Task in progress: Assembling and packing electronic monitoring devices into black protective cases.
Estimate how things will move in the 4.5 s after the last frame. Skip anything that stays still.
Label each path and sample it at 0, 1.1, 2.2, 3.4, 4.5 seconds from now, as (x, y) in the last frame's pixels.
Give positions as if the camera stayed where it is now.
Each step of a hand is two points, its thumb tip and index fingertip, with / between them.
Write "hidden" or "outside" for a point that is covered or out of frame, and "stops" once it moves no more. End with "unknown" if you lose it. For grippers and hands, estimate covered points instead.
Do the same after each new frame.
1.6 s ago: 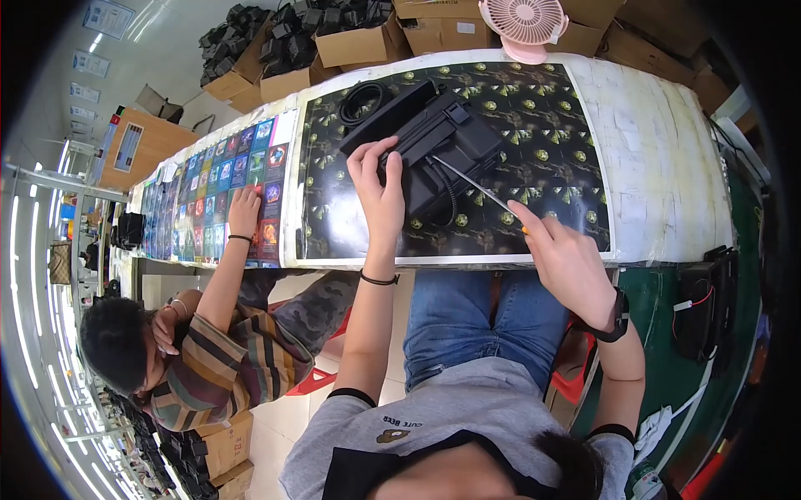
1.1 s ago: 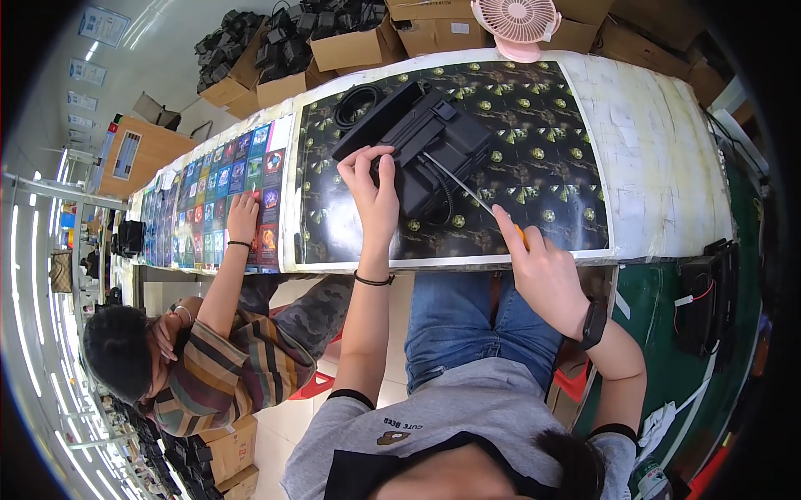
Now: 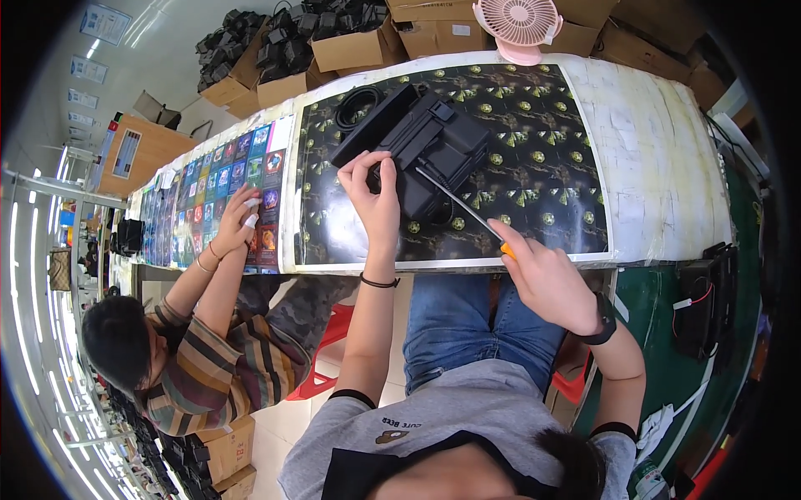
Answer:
orange-handled screwdriver: (498, 239) (630, 192) (584, 196) (718, 248) (655, 156)
black case with monitor: (417, 147) (424, 182) (474, 212) (314, 176) (314, 179)
black case with monitor: (703, 305) (703, 305) (703, 305) (712, 299) (537, 160)
left hand: (390, 161)/(388, 157) (384, 198)/(373, 197) (478, 253)/(470, 199) (300, 166)/(283, 154) (545, 241)/(554, 199)
right hand: (509, 260)/(498, 216) (598, 205)/(597, 173) (533, 199)/(562, 200) (704, 233)/(714, 260) (628, 164)/(637, 166)

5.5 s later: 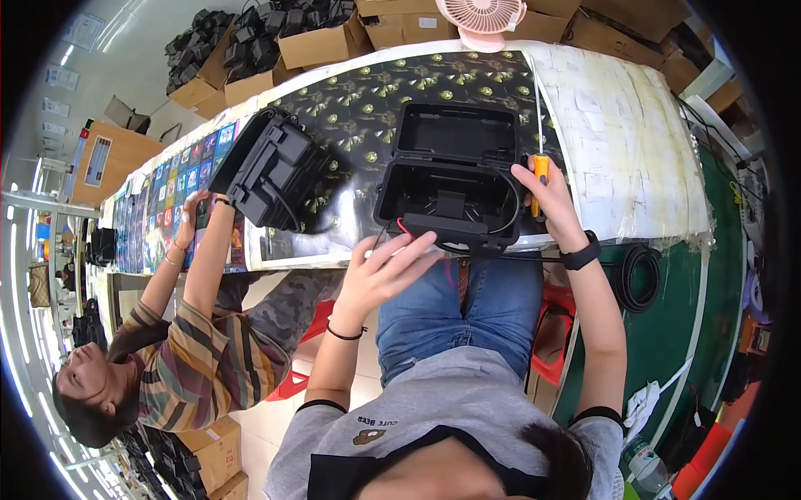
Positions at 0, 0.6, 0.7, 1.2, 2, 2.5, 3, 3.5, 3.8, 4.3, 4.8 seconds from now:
orange-handled screwdriver: (541, 157) (540, 159) (541, 158) (537, 168) (534, 171) (536, 172) (535, 171) (537, 166) (536, 165) (552, 169) (579, 175)
black case with monitor: (451, 179) (453, 181) (455, 179) (441, 194) (440, 194) (442, 195) (442, 194) (442, 193) (441, 195) (449, 185) (449, 173)
left hand: (413, 256)/(430, 245) (394, 228)/(396, 205) (390, 221)/(404, 191) (479, 272)/(463, 242) (369, 260)/(356, 274) (408, 280)/(393, 256) (415, 279)/(389, 266) (490, 287)/(506, 256) (490, 280)/(505, 249) (494, 276)/(486, 266) (497, 255)/(486, 251)
right hand: (513, 166)/(527, 168) (511, 167)/(527, 169) (511, 168)/(529, 168) (500, 197)/(524, 181) (500, 194)/(525, 185) (501, 194)/(525, 187) (501, 193)/(525, 185) (501, 191)/(522, 179) (501, 193)/(520, 178) (511, 192)/(535, 175) (527, 186)/(553, 181)

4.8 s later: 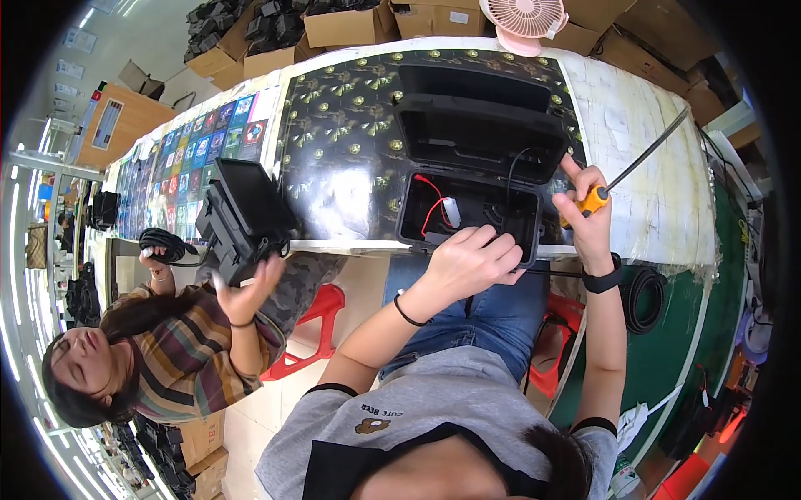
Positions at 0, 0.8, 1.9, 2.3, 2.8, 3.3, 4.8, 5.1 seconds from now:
orange-handled screwdriver: (603, 192) (580, 195) (578, 190) (578, 190) (572, 187) (561, 182) (561, 170) (565, 163)
black case with monitor: (477, 172) (484, 160) (474, 169) (474, 169) (477, 159) (480, 144) (489, 164) (489, 163)
left hand: (514, 261)/(504, 256) (531, 224)/(539, 215) (444, 205)/(418, 166) (422, 194)/(411, 180) (470, 120)/(473, 100) (466, 113)/(463, 87) (464, 139)/(470, 116) (466, 137)/(472, 115)
right hand: (552, 196)/(577, 195) (553, 187)/(563, 151) (551, 184)/(547, 171) (549, 182)/(545, 169) (544, 181)/(541, 157) (540, 181)/(538, 164) (529, 177)/(551, 171) (528, 170)/(547, 163)

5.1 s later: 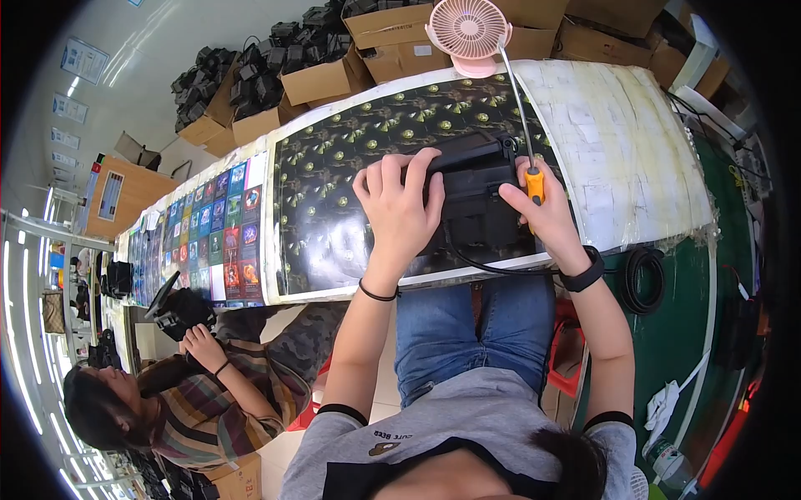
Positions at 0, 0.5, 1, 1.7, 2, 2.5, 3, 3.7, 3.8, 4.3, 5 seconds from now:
orange-handled screwdriver: (533, 172) (539, 178) (564, 174) (646, 173) (594, 177) (531, 237) (520, 229) (505, 227) (502, 229) (506, 230) (498, 242)
black case with monitor: (461, 191) (445, 189) (438, 169) (432, 171) (445, 177) (424, 175) (422, 175) (416, 168) stops
left hand: (435, 172)/(435, 151) (529, 168)/(527, 123) (534, 162)/(523, 136) (532, 174)/(514, 144) (459, 148)/(460, 115) (382, 174)/(373, 143) (384, 179)/(368, 146) stops
right hand: (499, 189)/(518, 176) (511, 182)/(512, 165) (552, 164)/(547, 169) (643, 159)/(630, 155) (578, 197)/(571, 175) (545, 250)/(533, 220) (532, 241)/(522, 216) (520, 242)/(511, 216) (515, 242)/(504, 217) (518, 244)/(509, 217) (504, 257)/(498, 232)

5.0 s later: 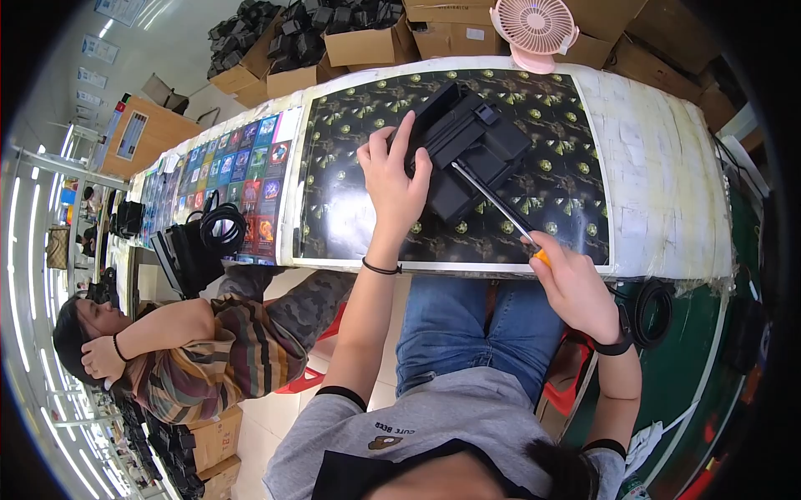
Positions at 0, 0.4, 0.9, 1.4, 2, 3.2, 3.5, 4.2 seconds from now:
orange-handled screwdriver: (532, 245) (520, 245) (525, 266) (685, 227) (608, 189) (598, 214) (596, 217) (702, 205)
black case with monitor: (462, 150) (464, 152) (464, 149) (470, 150) (496, 194) (491, 216) (490, 218) (388, 185)
coiled black cable: (651, 312) (651, 312) (651, 312) (651, 312) (651, 312) (651, 312) (651, 312) (623, 320)
left hand: (421, 152)/(413, 116) (423, 152)/(415, 116) (421, 148)/(419, 113) (462, 164)/(466, 140) (483, 218)/(498, 187) (489, 270)/(505, 267) (482, 271)/(492, 263) (368, 164)/(362, 138)
right hand: (535, 261)/(533, 234) (526, 267)/(528, 238) (541, 260)/(507, 254) (694, 226)/(686, 203) (591, 189)/(595, 181) (554, 220)/(582, 210) (550, 222)/(579, 214) (694, 187)/(692, 191)

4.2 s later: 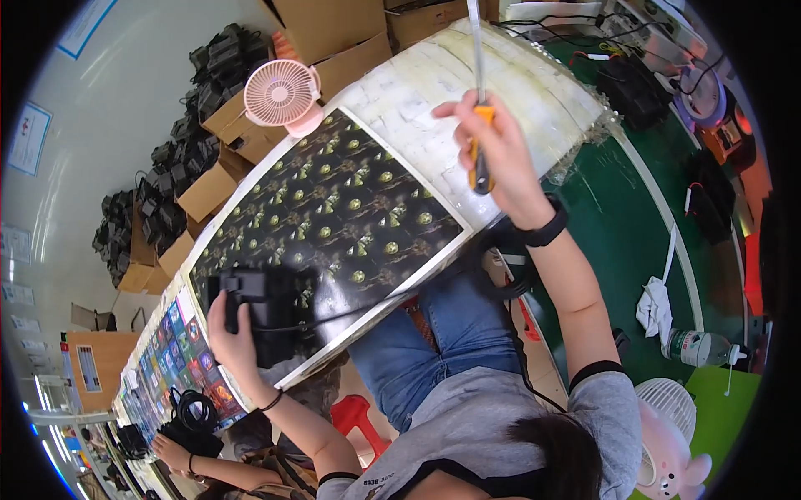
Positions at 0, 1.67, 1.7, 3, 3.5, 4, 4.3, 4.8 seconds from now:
orange-handled screwdriver: (483, 110) (525, 97) (528, 92) (576, 57) (534, 94) (679, 155) (667, 147) (613, 150)
black case with monitor: (260, 312) (207, 339) stops
black case with monitor: (633, 90) (633, 90) (633, 90) (587, 72) (478, 122) (477, 114) (477, 114) (474, 128)
black case with monitor: (711, 197) (711, 197) (711, 197) (711, 197) (711, 197) (696, 158) (686, 158) (623, 187)
coiled black cable: (507, 262) (435, 328) (430, 331) (219, 315) stops
left hand: (243, 304)/(225, 290) (430, 362)/(430, 345) (420, 370)/(423, 353) (250, 345)/(243, 336) (410, 275)/(406, 247) (429, 264)/(428, 230) (473, 228)/(472, 185) (424, 236)/(434, 204)
right hand: (459, 107)/(465, 110) (518, 82)/(519, 75) (520, 80)/(519, 72) (567, 55)/(569, 51) (526, 105)/(529, 99) (675, 159)/(683, 149) (670, 161)/(674, 151) (609, 166)/(608, 140)

